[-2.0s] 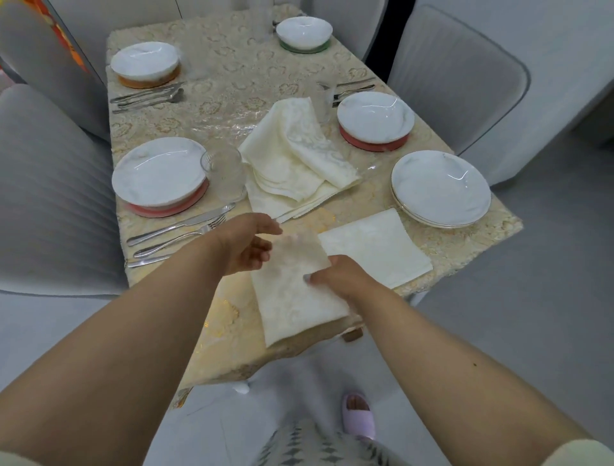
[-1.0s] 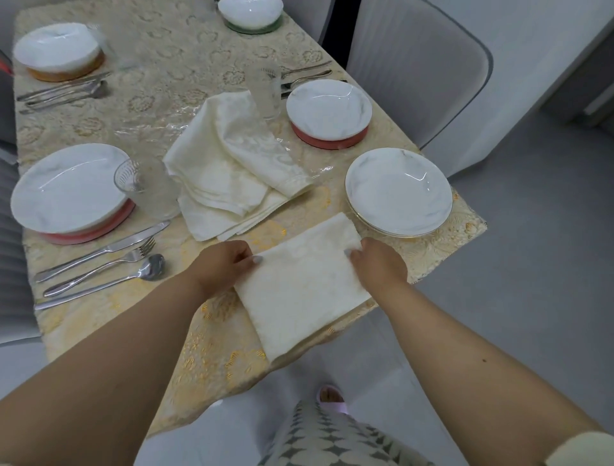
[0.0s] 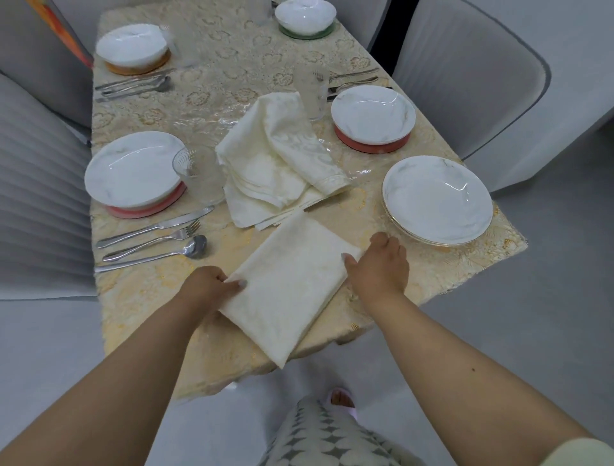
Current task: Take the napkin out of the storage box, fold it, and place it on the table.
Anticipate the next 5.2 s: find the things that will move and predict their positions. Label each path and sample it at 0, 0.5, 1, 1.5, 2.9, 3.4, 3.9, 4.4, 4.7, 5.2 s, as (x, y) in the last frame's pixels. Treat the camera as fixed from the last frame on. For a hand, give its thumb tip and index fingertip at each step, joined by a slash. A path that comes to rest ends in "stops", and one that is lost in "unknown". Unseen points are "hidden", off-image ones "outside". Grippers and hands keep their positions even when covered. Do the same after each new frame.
cream cloth napkin: (290, 285) (271, 309) (284, 294) (283, 288) (281, 292) (280, 284) (286, 254) (295, 276) (297, 276) (297, 281)
left hand: (244, 282)/(224, 291) (257, 281)/(228, 294) (258, 271)/(250, 285) (251, 269)/(248, 272) (227, 295)/(243, 261) (244, 260)/(246, 258) (248, 276)/(251, 270) (252, 277)/(252, 302) (257, 286)/(255, 297) (260, 303)/(253, 319)
right hand: (347, 252)/(376, 240) (303, 281)/(330, 279) (305, 253)/(315, 261) (311, 260)/(309, 254) (311, 242)/(317, 249) (299, 243)/(302, 251) (330, 251)/(335, 236) (329, 260)/(352, 275) (339, 263)/(357, 283) (343, 271)/(350, 284)

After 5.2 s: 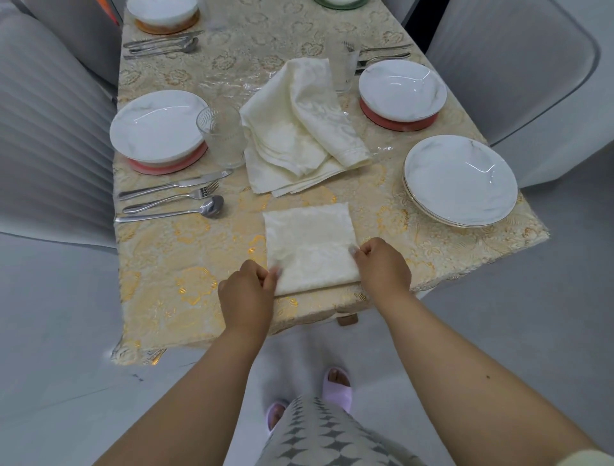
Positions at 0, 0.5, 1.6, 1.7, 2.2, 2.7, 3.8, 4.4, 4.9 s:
cream cloth napkin: (311, 248) (311, 246) (307, 225) (306, 225) (300, 220) (307, 224) (253, 130) (235, 83) (226, 64)
cream patterned cloth napkin: (300, 120) (300, 120) (300, 120) (300, 120) (300, 120) (300, 120) (299, 103) (304, 126) (283, 155)
stack of cream napkins: (278, 178) (278, 178) (278, 178) (278, 178) (278, 178) (278, 178) (278, 178) (291, 169) (300, 196)
left hand: (273, 265)/(264, 279) (306, 294)/(302, 264) (266, 218)/(257, 223) (267, 221)/(252, 219) (311, 230)/(304, 205) (296, 218)/(287, 199) (241, 118)/(231, 131) (217, 74)/(223, 85) (207, 51)/(220, 71)
right hand: (357, 243)/(363, 257) (356, 243)/(366, 249) (343, 203)/(350, 215) (341, 202)/(349, 213) (306, 216)/(304, 199) (310, 223)/(312, 195) (296, 75)/(312, 58) (294, 71)/(312, 84) (313, 200)/(304, 183)

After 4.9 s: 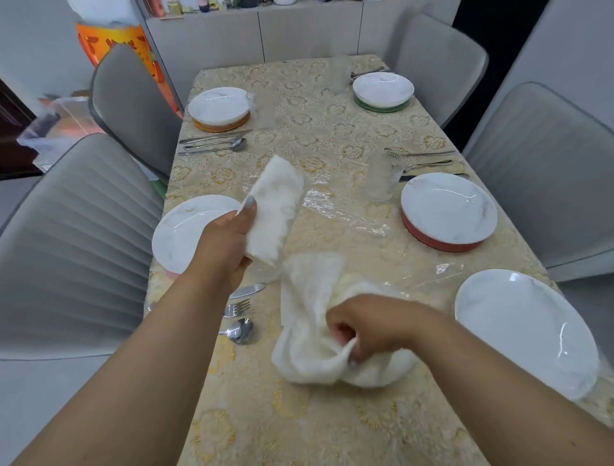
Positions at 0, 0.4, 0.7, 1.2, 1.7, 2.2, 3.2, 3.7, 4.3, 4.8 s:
cream cloth napkin: (273, 209) (281, 241) (284, 263) (319, 294) (298, 311) (280, 321) (292, 321) (302, 312) (316, 264) (308, 295)
cream patterned cloth napkin: (326, 327) (342, 358) (345, 387) (330, 410) stops
stack of cream napkins: (341, 365) (308, 442) outside stops
left hand: (256, 200)/(266, 213) (259, 233)/(273, 239) (272, 261)/(276, 265) (312, 298)/(312, 305) (288, 294)/(296, 299) (270, 305)/(276, 309) (273, 310)/(257, 296) (290, 312)/(278, 307) (311, 265)/(317, 268) (299, 287)/(293, 297)
right hand: (354, 360)/(345, 342) (346, 453)/(333, 429) (315, 347)/(317, 323) (312, 293)/(313, 288) (298, 290)/(295, 293) (324, 267)/(310, 299) (300, 306)/(309, 311) (307, 293)/(307, 295) (316, 256)/(316, 246) (310, 281)/(307, 282)

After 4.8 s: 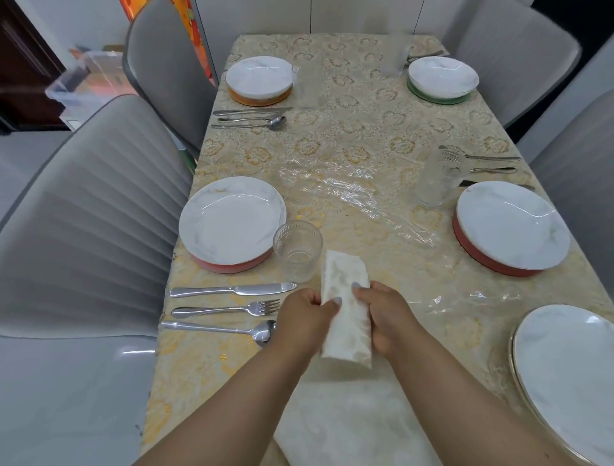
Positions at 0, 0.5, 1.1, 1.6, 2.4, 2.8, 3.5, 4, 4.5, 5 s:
cream cloth napkin: (346, 307) (310, 333) (328, 334) (370, 239) (303, 174) (316, 184) (308, 209) (307, 209) (311, 212) (309, 206)
clear plastic wrapper: (353, 197) (353, 197) (353, 197) (353, 197) (370, 199) (384, 166) (368, 171) stops
left hand: (340, 298)/(333, 309) (300, 328)/(297, 332) (321, 327)/(321, 331) (326, 261)/(331, 268) (295, 173)/(297, 177) (303, 187)/(310, 185) (281, 195)/(287, 187) (304, 225)/(301, 203) (304, 233)/(311, 195) (304, 207)/(300, 176)
right hand: (350, 290)/(345, 290) (349, 316)/(340, 336) (372, 340)/(366, 317) (372, 242)/(368, 231) (326, 214)/(315, 218) (340, 161)/(332, 163) (312, 205)/(321, 182) (307, 224)/(305, 189) (319, 245)/(313, 189) (317, 232)/(316, 180)

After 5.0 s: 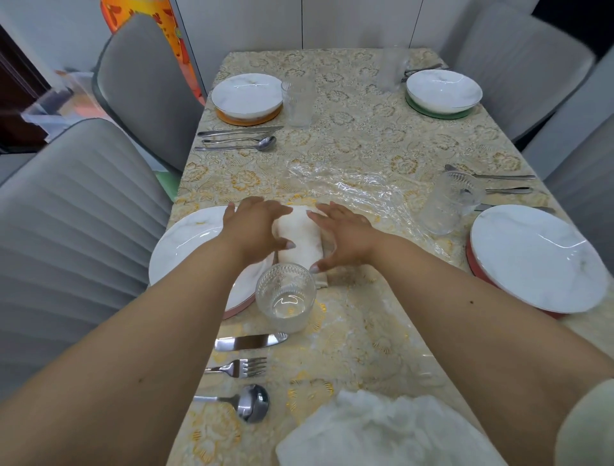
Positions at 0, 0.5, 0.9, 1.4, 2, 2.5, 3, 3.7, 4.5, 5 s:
cream cloth napkin: (300, 240) (310, 265) stops
cream patterned cloth napkin: (384, 432) (384, 432) (388, 456) (381, 436) (383, 404) (382, 387) (375, 318) (334, 379) (393, 307) (385, 313)
left hand: (294, 242)/(289, 204) (359, 316)/(354, 317) (385, 439)/(369, 411) (348, 422)/(334, 450) (455, 432)/(428, 446) outside outside/(589, 410) (468, 393)/(447, 401) (457, 429)/(445, 421) (426, 410)/(426, 337)
right hand: (310, 270)/(309, 208) (350, 332)/(374, 331) (415, 420)/(421, 422) (451, 432)/(471, 454) (487, 437)/(521, 464) (554, 410)/(534, 410) outside/(534, 431) (451, 427)/(402, 441) outside/(549, 296) (598, 325)/(555, 320)

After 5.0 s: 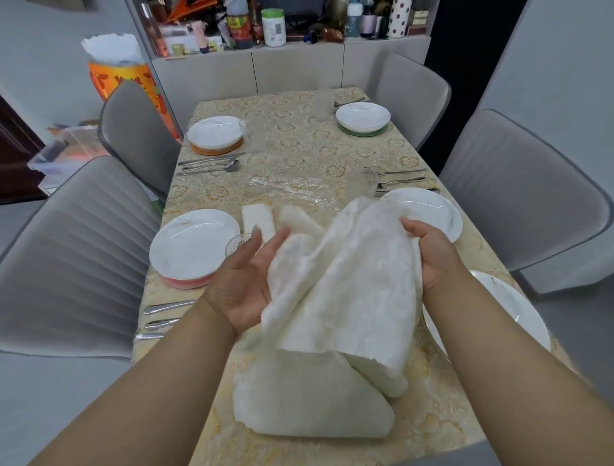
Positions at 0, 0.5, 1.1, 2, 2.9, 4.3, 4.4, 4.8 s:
cream patterned cloth napkin: (345, 293) (332, 298) (327, 343) (317, 342) (252, 358) (291, 363) (292, 362) (266, 407)
stack of cream napkins: (312, 399) (312, 399) (312, 399) (312, 399) (312, 399) (343, 277) (339, 277) (326, 290)
left hand: (274, 227)/(304, 233) (274, 232)/(278, 229) (264, 280)/(272, 264) (330, 287)/(312, 242) (231, 306)/(219, 303) (299, 295)/(306, 297) (296, 298)/(302, 296) (273, 341)/(272, 331)
right hand: (393, 222)/(375, 223) (371, 236)/(364, 231) (347, 271)/(353, 270) (319, 287)/(298, 273) (353, 296)/(347, 298) (337, 227)/(361, 220) (328, 238)/(347, 257) (280, 305)/(285, 311)

